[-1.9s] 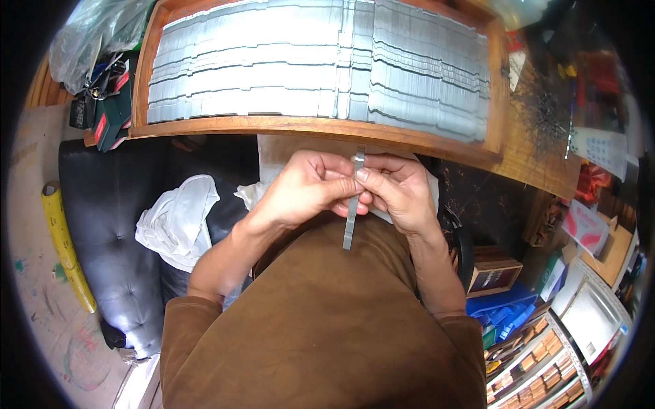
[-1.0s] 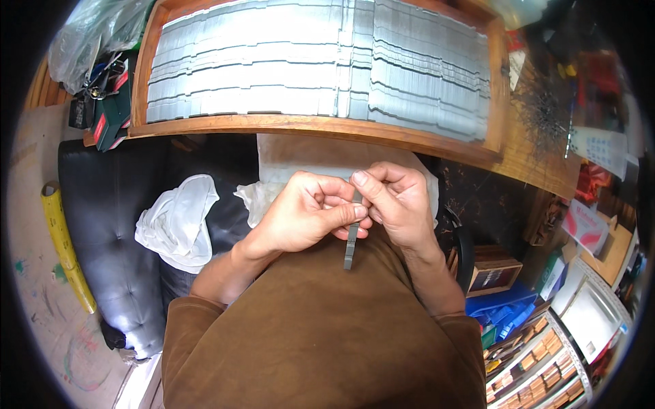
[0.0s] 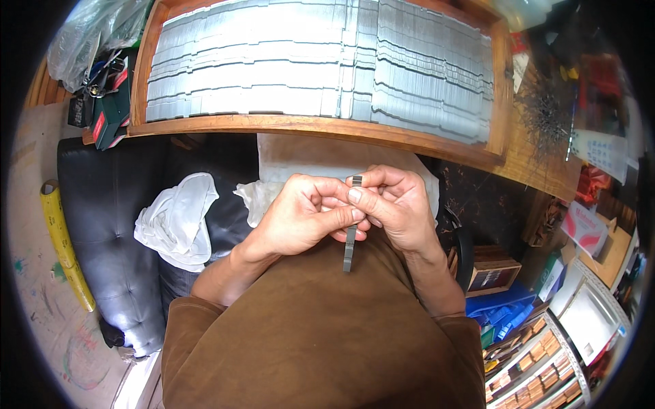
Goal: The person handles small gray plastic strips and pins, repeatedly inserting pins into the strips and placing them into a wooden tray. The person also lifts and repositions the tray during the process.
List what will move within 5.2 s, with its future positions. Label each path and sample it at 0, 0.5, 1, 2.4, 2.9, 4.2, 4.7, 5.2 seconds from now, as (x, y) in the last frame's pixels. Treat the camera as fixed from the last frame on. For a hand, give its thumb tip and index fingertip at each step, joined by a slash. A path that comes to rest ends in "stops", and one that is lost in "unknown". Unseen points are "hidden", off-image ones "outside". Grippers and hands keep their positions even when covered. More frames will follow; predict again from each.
small stack of gray strips: (352, 225) (352, 223) (350, 222) outside outside outside hidden hidden
left hand: (360, 209)/(366, 208) (360, 209)/(366, 209) (358, 209)/(365, 208) outside outside (478, 23)/(458, 3) outside outside
right hand: (355, 189)/(349, 187) (354, 190)/(348, 187) (353, 189)/(348, 187) outside outside outside (528, 114)/(530, 105) (508, 125)/(513, 120)

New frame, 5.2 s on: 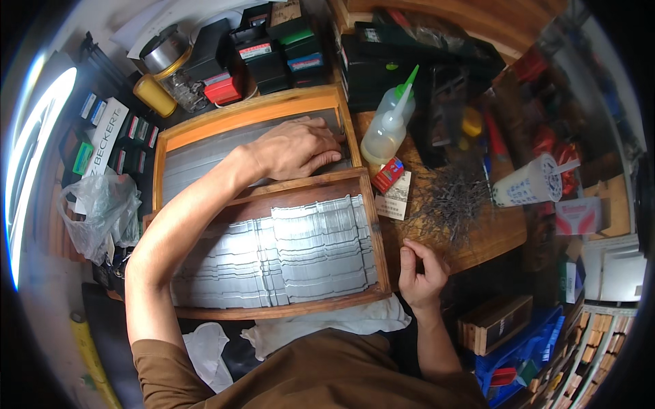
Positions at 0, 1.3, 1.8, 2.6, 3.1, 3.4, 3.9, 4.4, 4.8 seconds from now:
left hand: (335, 158)/(333, 150) (335, 162)/(334, 152) (338, 159)/(334, 153) (336, 123)/(339, 114) (349, 115)/(344, 121) (350, 115)/(343, 122) (285, 95)/(280, 102) (169, 153)/(164, 153) (168, 159)/(163, 157)
right hand: (406, 247)/(409, 240) (413, 246)/(414, 241) (414, 245)/(415, 242) (422, 246)/(420, 242) (422, 243)/(420, 240) (420, 242)/(419, 239) (423, 240)/(421, 237) (426, 240)/(425, 238) (428, 239)/(425, 238)

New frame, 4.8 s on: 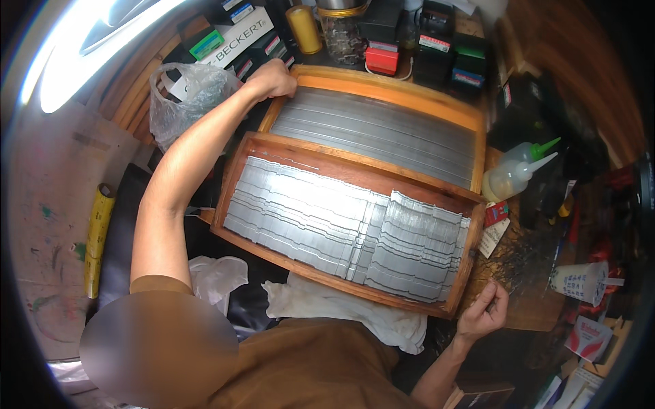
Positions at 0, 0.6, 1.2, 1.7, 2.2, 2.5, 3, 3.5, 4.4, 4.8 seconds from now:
left hand: (290, 92)/(285, 88) (285, 93)/(284, 90) (388, 119)/(400, 117) (450, 175)/(441, 165) (451, 176)/(439, 168) (471, 158)/(454, 159) (391, 114)/(368, 121) (269, 253)/(262, 234) (230, 214)/(224, 195) (227, 215)/(223, 194)
right hand: (492, 285)/(489, 283) (490, 285)/(489, 283) (487, 285)/(486, 282) (486, 286)/(485, 284) (487, 288)/(485, 285) (488, 287)/(487, 285) (488, 286)/(487, 283) (495, 283)/(499, 274) (462, 277)/(464, 273) (465, 277)/(465, 280)

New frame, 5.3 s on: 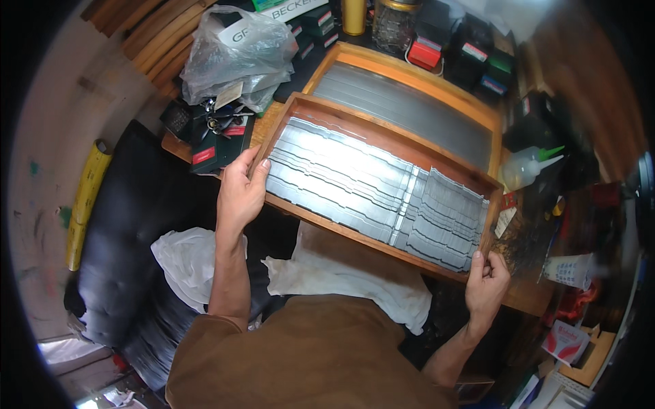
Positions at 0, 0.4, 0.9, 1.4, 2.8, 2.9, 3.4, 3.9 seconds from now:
dark wooden tray of gray strips: (377, 187) (364, 228) (352, 279) (302, 302) (202, 254) (198, 260) stops
left hand: (267, 161)/(264, 148) (238, 205)/(236, 186) (235, 272)/(227, 249) (191, 311)/(206, 285) (201, 277)/(200, 270) (194, 279)/(197, 270) (225, 259)/(221, 255) (347, 281)/(342, 261)
right hand: (480, 253)/(479, 256) (477, 297)/(478, 293) (457, 331)/(459, 323) (469, 306)/(468, 295) (389, 273)/(396, 259) (398, 276)/(407, 263) (380, 288)/(390, 275) (387, 303)/(402, 288)

